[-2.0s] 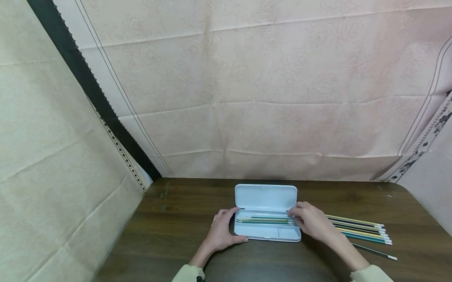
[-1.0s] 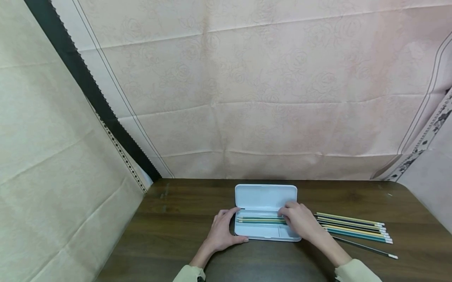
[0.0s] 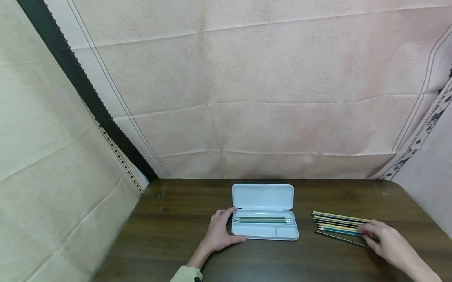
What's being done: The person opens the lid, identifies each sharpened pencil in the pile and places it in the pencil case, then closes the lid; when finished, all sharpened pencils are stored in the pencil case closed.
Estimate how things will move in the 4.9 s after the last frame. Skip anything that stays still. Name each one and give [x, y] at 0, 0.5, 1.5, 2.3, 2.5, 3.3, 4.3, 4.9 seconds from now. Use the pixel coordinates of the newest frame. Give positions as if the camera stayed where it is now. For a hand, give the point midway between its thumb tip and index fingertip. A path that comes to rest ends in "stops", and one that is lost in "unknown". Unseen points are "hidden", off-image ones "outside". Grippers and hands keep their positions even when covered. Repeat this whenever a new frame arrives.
teal pencil: [353, 234] [353, 234] [354, 235] [348, 232] [342, 230] [316, 225] [282, 219] [268, 219]
right hand: [358, 236] [373, 241] [374, 242] [368, 239] [362, 237] [333, 229] [302, 223] [288, 220]

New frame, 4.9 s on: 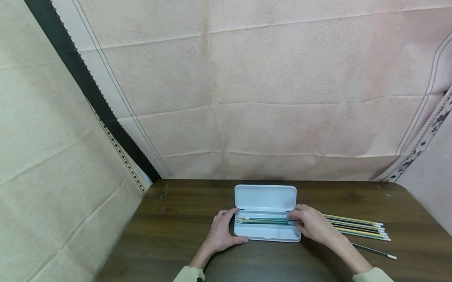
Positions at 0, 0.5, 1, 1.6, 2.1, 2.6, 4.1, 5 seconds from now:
pale blue pencil: [357, 234] [357, 234] [357, 234] [357, 234] [357, 234] [355, 234] [351, 235] [343, 229]
right hand: [290, 221] [285, 222] [285, 223] [333, 229] [361, 236] [375, 241] [372, 242] [362, 237]

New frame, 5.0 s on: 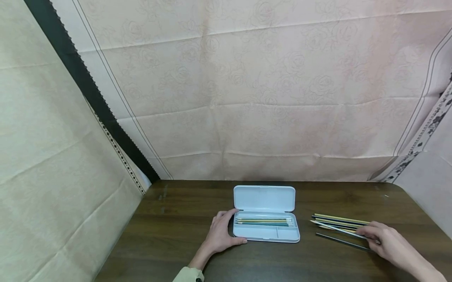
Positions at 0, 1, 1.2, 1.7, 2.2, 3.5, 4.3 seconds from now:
pale blue pencil: [341, 230] [301, 222] [292, 221] [272, 219] [265, 220] stops
right hand: [360, 238] [318, 226] [310, 225] [293, 223] [283, 222] [341, 227] [370, 239]

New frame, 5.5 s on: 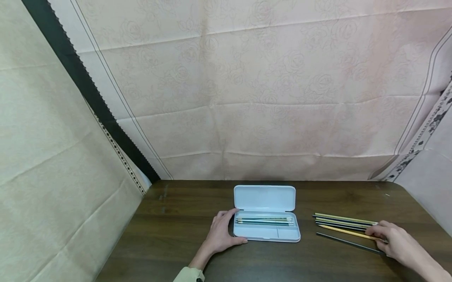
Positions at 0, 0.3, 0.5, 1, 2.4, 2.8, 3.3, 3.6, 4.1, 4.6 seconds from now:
yellow pencil: [351, 233] [351, 233] [350, 232] [340, 227] [291, 219] [277, 217] [267, 218] stops
right hand: [370, 240] [371, 240] [370, 240] [359, 233] [305, 222] [293, 220] [283, 219] [281, 219] [280, 218] [297, 192]

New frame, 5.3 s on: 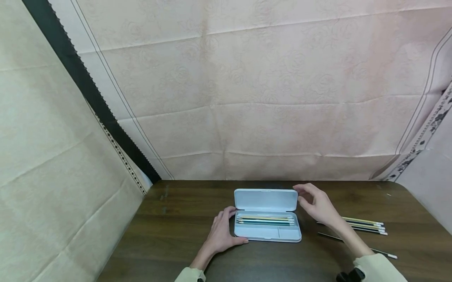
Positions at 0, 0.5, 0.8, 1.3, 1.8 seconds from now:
light blue pencil case lid: [266, 200] [266, 205] [265, 208] [266, 213] [268, 219]
left hand: [241, 223] [241, 223] [240, 221] [239, 210] [244, 224]
right hand: [295, 193] [293, 203] [292, 208] [292, 215] [291, 226]

